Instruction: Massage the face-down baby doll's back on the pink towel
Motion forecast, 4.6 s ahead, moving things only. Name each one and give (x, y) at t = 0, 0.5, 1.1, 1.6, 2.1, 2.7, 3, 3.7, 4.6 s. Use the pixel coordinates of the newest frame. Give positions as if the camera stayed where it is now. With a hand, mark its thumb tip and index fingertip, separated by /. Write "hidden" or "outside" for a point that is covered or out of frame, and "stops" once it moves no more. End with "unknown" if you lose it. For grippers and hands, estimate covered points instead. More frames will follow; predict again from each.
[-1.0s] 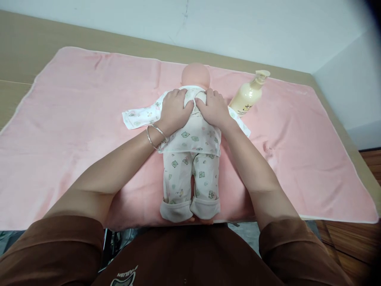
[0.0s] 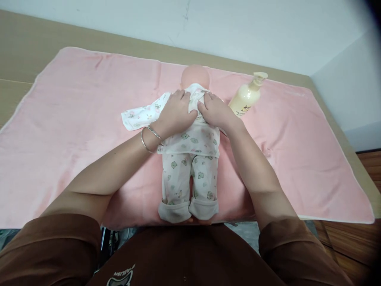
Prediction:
left hand: (192, 109)/(193, 100) (187, 101)/(189, 101) (186, 101)/(189, 103) (187, 101)/(187, 95) (187, 101)/(187, 95) (187, 101)/(187, 95) (187, 101)/(187, 95) (188, 101)/(188, 97) (188, 106)/(191, 101)
right hand: (198, 101)/(204, 94) (195, 103)/(195, 104) (195, 111)/(198, 101) (195, 100)/(203, 99) (195, 101)/(203, 99) (195, 101)/(203, 99) (196, 101)/(203, 99) (196, 100)/(203, 99) (197, 105)/(199, 99)

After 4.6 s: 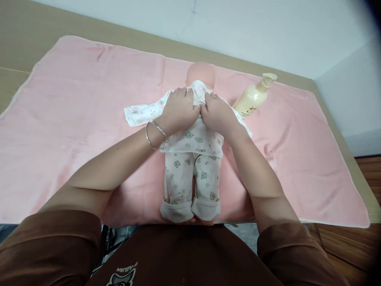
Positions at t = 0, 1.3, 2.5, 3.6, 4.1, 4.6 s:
left hand: (194, 104)/(196, 99) (195, 105)/(197, 100) (195, 106)/(199, 100) (194, 96)/(193, 92) (193, 97)/(193, 92) (198, 104)/(202, 98)

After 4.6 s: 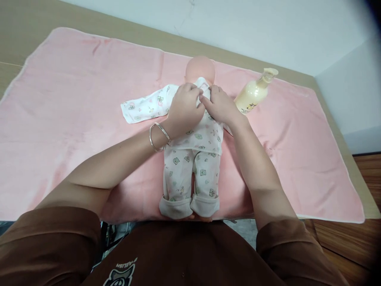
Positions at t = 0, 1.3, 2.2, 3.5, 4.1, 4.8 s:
left hand: (197, 101)/(202, 95) (193, 100)/(195, 99) (194, 98)/(195, 105) (195, 96)/(192, 93) stops
right hand: (200, 95)/(206, 93) (205, 100)/(204, 102) (206, 92)/(206, 96) stops

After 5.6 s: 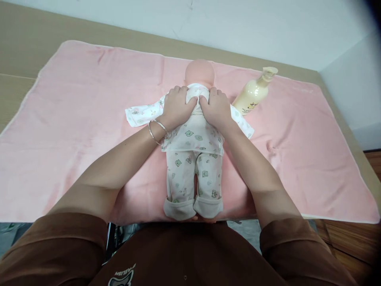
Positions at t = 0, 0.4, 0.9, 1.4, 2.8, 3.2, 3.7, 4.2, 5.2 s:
left hand: (195, 98)/(192, 92) (195, 98)/(191, 92) (195, 97)/(192, 92) (196, 97)/(193, 93) (194, 103)/(197, 104) (197, 96)/(193, 94) (194, 99)/(195, 101) (195, 95)/(191, 93) (195, 95)/(191, 92)

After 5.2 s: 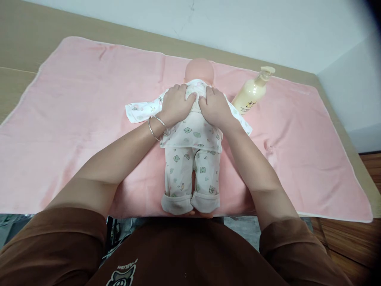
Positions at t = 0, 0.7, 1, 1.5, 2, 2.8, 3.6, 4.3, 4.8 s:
left hand: (194, 94)/(190, 91) (194, 94)/(191, 90) (194, 95)/(191, 91) (194, 94)/(191, 91) (194, 95)/(190, 91) (194, 95)/(190, 90) (194, 94)/(190, 91) (189, 89)/(191, 90) (239, 35)/(252, 55)
right hand: (202, 96)/(203, 95) (202, 97)/(197, 87) (202, 99)/(196, 88) (207, 93)/(209, 72) (201, 98)/(199, 86) (200, 98)/(199, 84) (200, 101)/(199, 84) (199, 102)/(198, 83) (280, 45)/(284, 27)

